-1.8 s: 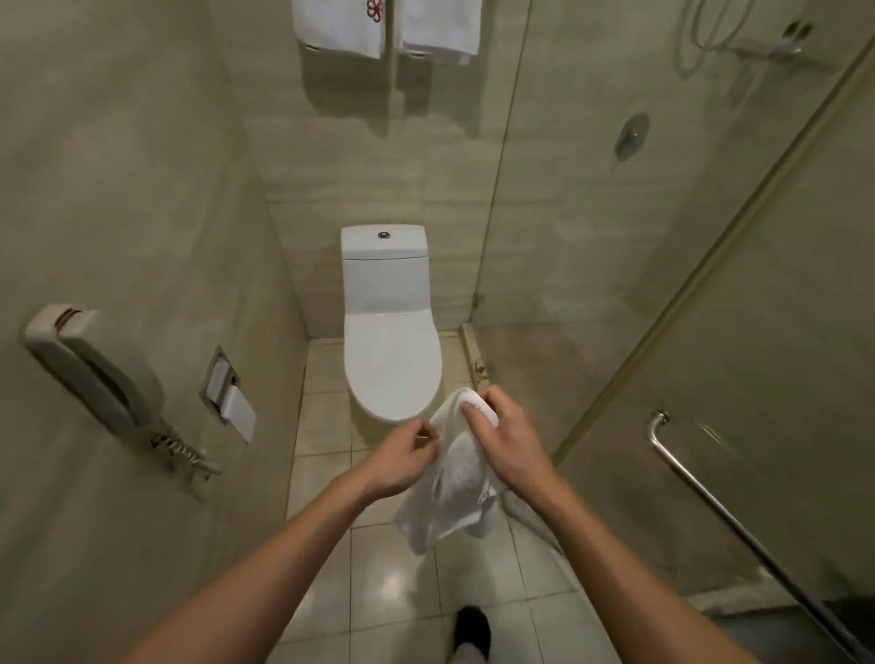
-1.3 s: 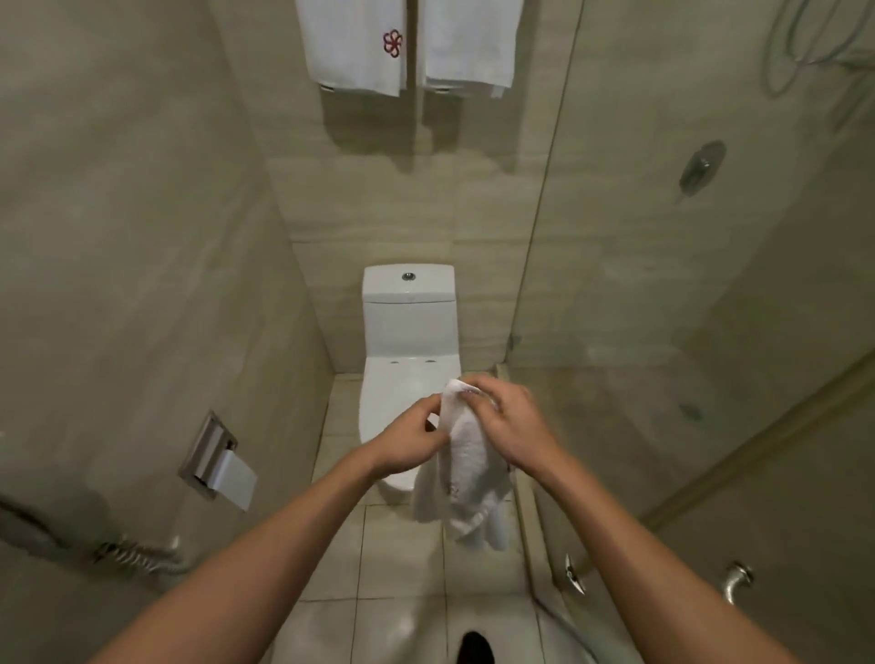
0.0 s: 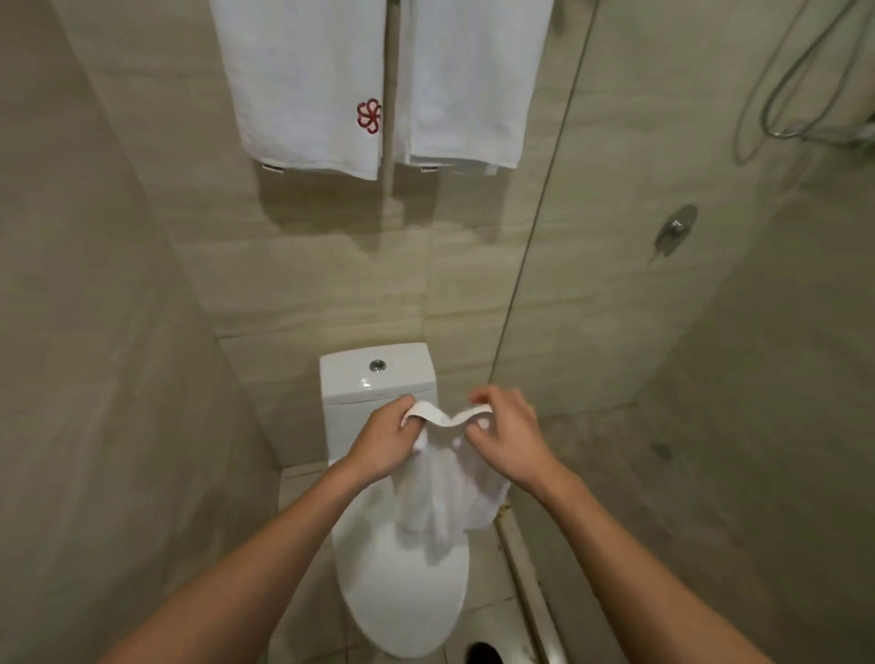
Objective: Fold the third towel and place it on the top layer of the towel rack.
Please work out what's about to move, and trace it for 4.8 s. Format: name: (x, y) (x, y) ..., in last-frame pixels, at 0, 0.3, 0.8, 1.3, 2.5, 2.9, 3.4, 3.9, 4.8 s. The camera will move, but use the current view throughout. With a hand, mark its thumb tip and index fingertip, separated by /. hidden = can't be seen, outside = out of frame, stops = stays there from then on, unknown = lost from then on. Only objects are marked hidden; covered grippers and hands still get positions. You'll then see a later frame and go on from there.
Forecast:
white towel with red flower logo: (446, 472) (439, 461) (455, 438) (464, 409) (474, 394) (475, 397) (472, 414) (459, 428) (465, 447)
left hand: (416, 416)/(414, 429) (429, 405)/(422, 404) (451, 377)/(437, 383) (451, 361)/(436, 356) (459, 314)/(457, 318) (473, 376)/(463, 392) (471, 356)/(462, 351) (469, 368)/(458, 340) (468, 373)/(464, 360)
right hand: (472, 423)/(471, 405) (470, 390)/(460, 383) (487, 374)/(476, 370) (484, 349)/(485, 354) (477, 338)/(470, 331) (492, 328)/(486, 328) (474, 355)/(472, 365) (484, 354)/(476, 336) (474, 365)/(476, 369)

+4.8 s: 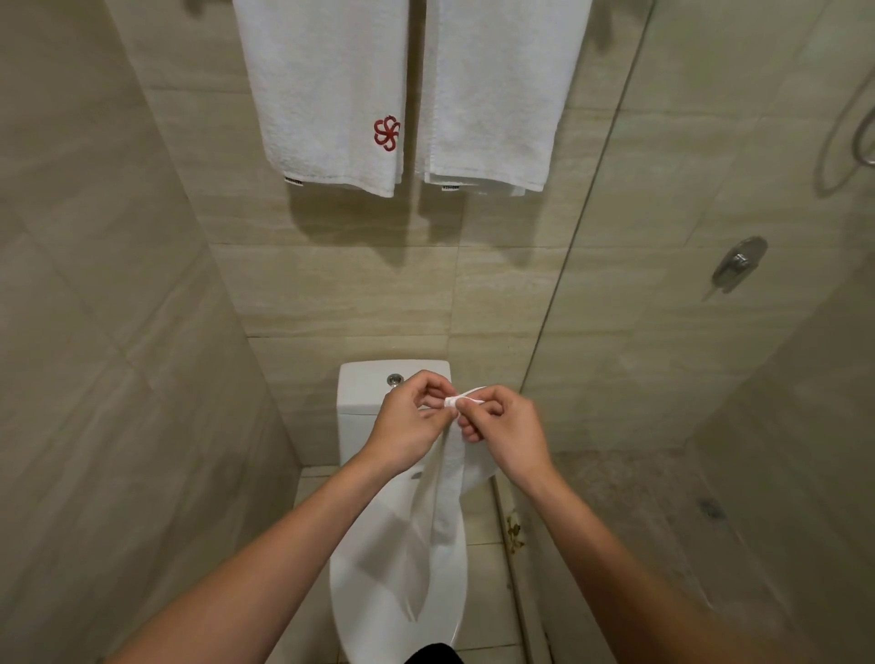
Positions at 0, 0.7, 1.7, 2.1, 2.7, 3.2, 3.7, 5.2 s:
white towel with red flower logo: (440, 490) (445, 474) (454, 465) (485, 476) (441, 436) (467, 472) (452, 439) (444, 458)
left hand: (455, 409)/(452, 395) (384, 408)/(405, 370) (412, 389)/(439, 374) (441, 429)/(442, 423) (408, 341)/(410, 365) (436, 395)/(448, 387) (446, 403)/(442, 354) (437, 414)/(430, 389)
right hand: (462, 401)/(466, 405) (488, 413)/(496, 416) (489, 420)/(487, 425) (465, 397)/(461, 398) (470, 434)/(475, 446) (463, 403)/(471, 406) (471, 409)/(477, 422) (467, 430)/(455, 407)

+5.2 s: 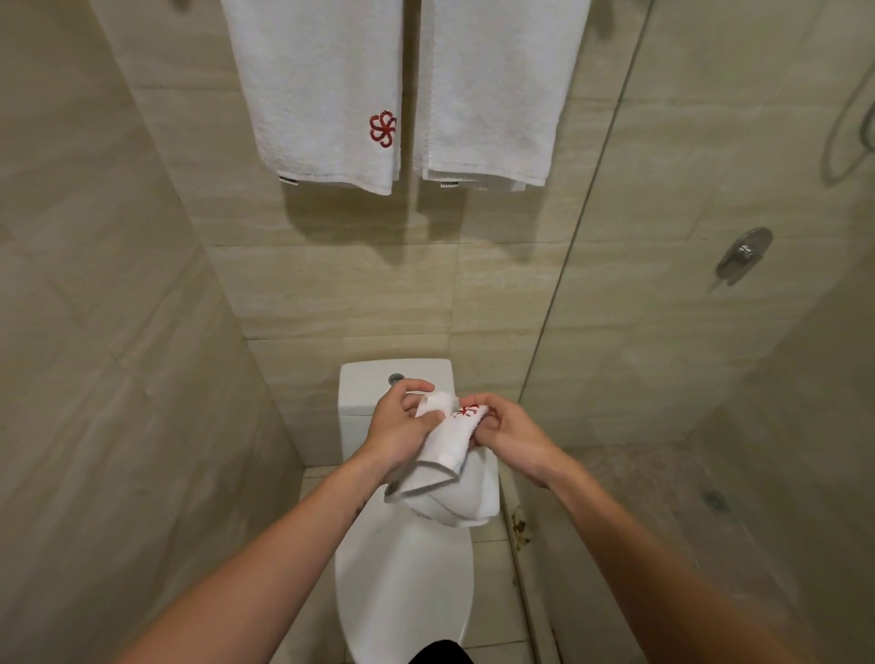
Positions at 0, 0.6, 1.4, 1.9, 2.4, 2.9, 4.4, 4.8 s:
white towel with red flower logo: (448, 463) (454, 468) (456, 474) (450, 457) (432, 425) (418, 422) (438, 461) (449, 424)
left hand: (440, 418)/(433, 392) (447, 399)/(441, 382) (452, 394)/(456, 384) (432, 396)/(445, 380) (375, 356)/(382, 339) (329, 354)/(338, 337) (413, 409)/(406, 401) (436, 428)/(438, 413)
right hand: (472, 433)/(459, 410) (463, 396)/(493, 414) (462, 395)/(484, 403) (456, 410)/(468, 410) (481, 439)/(505, 445) (511, 432)/(527, 439) (440, 424)/(449, 401) (443, 396)/(424, 413)

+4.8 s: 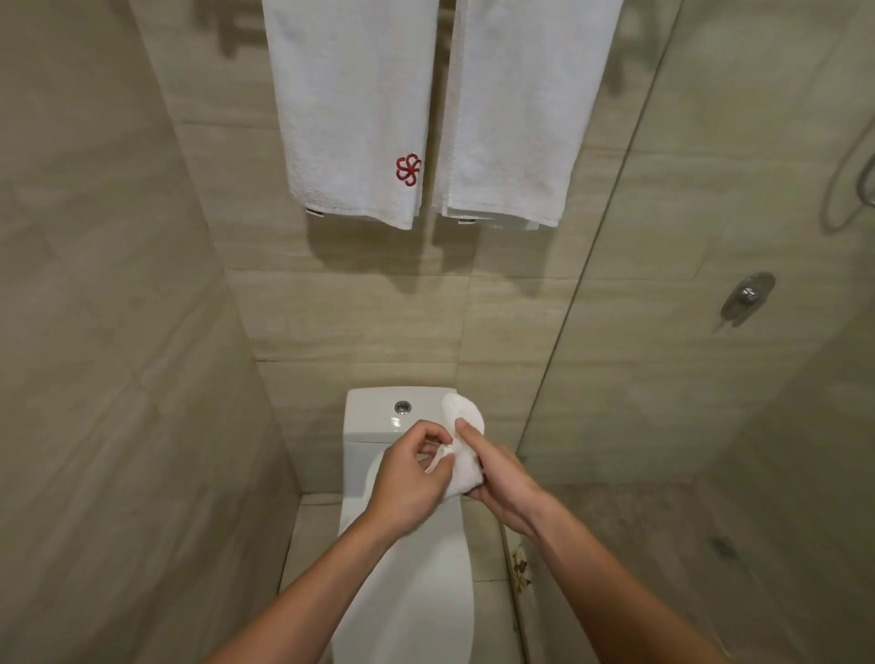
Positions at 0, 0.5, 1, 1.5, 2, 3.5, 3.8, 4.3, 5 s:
white towel with red flower logo: (462, 455) (458, 442) (458, 434) (453, 445) (461, 424) outside outside outside outside
left hand: (449, 457)/(452, 442) (441, 478)/(447, 475) (437, 452)/(436, 457) (425, 448)/(419, 439) (422, 419)/(418, 416) outside outside outside outside
right hand: (457, 426)/(438, 442) (467, 457)/(459, 448) (454, 456)/(460, 439) (488, 429)/(473, 455) (494, 425)/(483, 429) outside outside outside outside

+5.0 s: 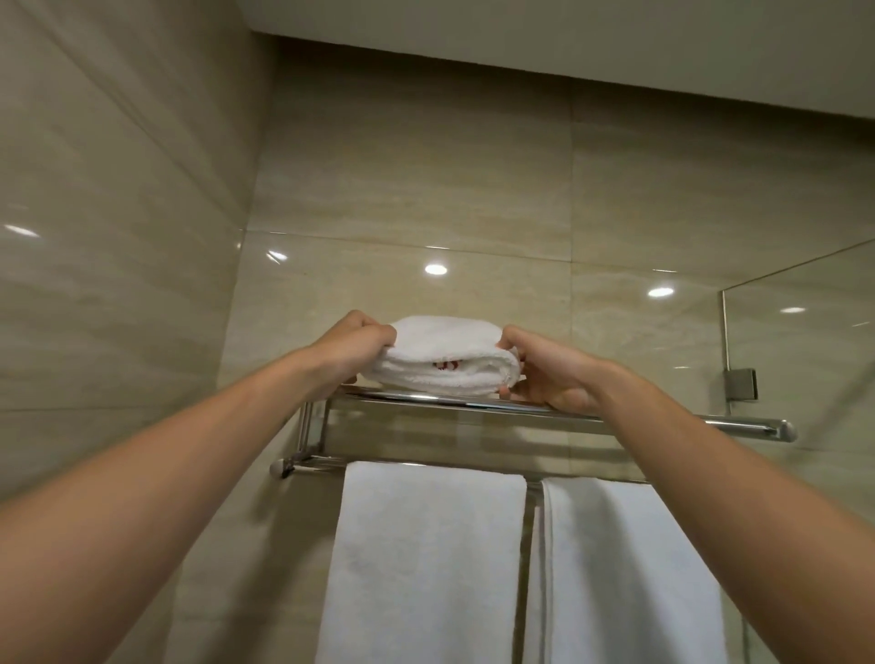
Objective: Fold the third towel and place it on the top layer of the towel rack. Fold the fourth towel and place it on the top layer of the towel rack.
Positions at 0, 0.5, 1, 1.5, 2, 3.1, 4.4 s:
white towel with red flower logo: (442, 356) (447, 366) (453, 371) (448, 372) (448, 372) hidden hidden
left hand: (389, 335)/(387, 334) (392, 330)/(400, 339) (410, 360)/(415, 357) (451, 513)/(443, 418) outside unknown
right hand: (494, 353)/(486, 358) (504, 353)/(497, 367) (502, 391)/(488, 353) (552, 499)/(523, 411) outside unknown

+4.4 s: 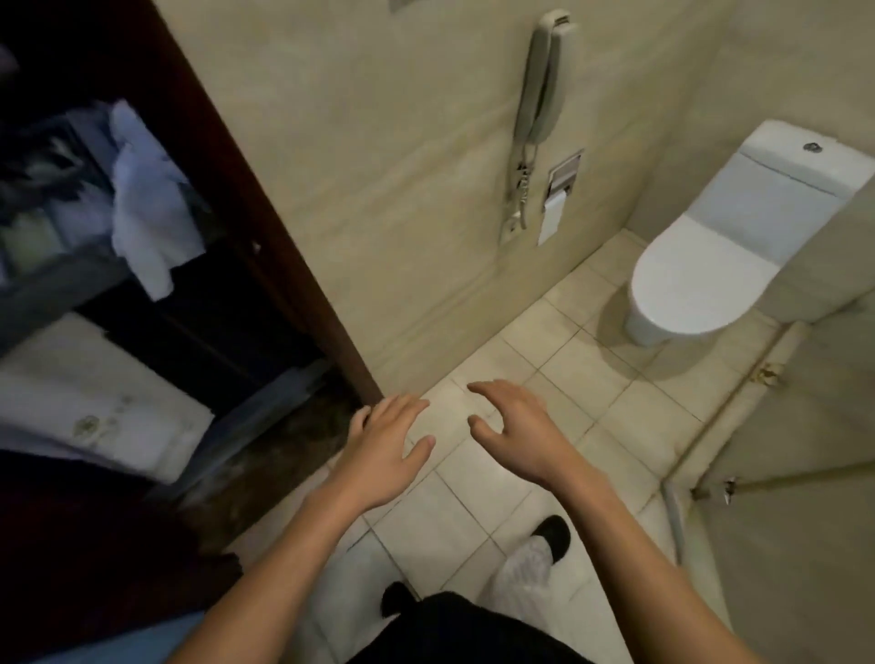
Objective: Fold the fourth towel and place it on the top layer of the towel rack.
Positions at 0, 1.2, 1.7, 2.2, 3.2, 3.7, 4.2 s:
white towel: (148, 212) (148, 212) (148, 212) (148, 212) (145, 189) (164, 268) (225, 302)
left hand: (429, 428)/(427, 392) (118, 336)/(120, 309) (61, 286)/(72, 258) (75, 256)/(80, 224) (95, 216)/(96, 173) (123, 230)/(131, 219) (174, 282)/(181, 258)
right hand: (472, 414)/(469, 383) (150, 316)/(151, 289) (83, 279)/(92, 254) (101, 247)/(106, 228) (108, 216)/(108, 212) (134, 253)/(131, 253) (176, 324)/(223, 286)

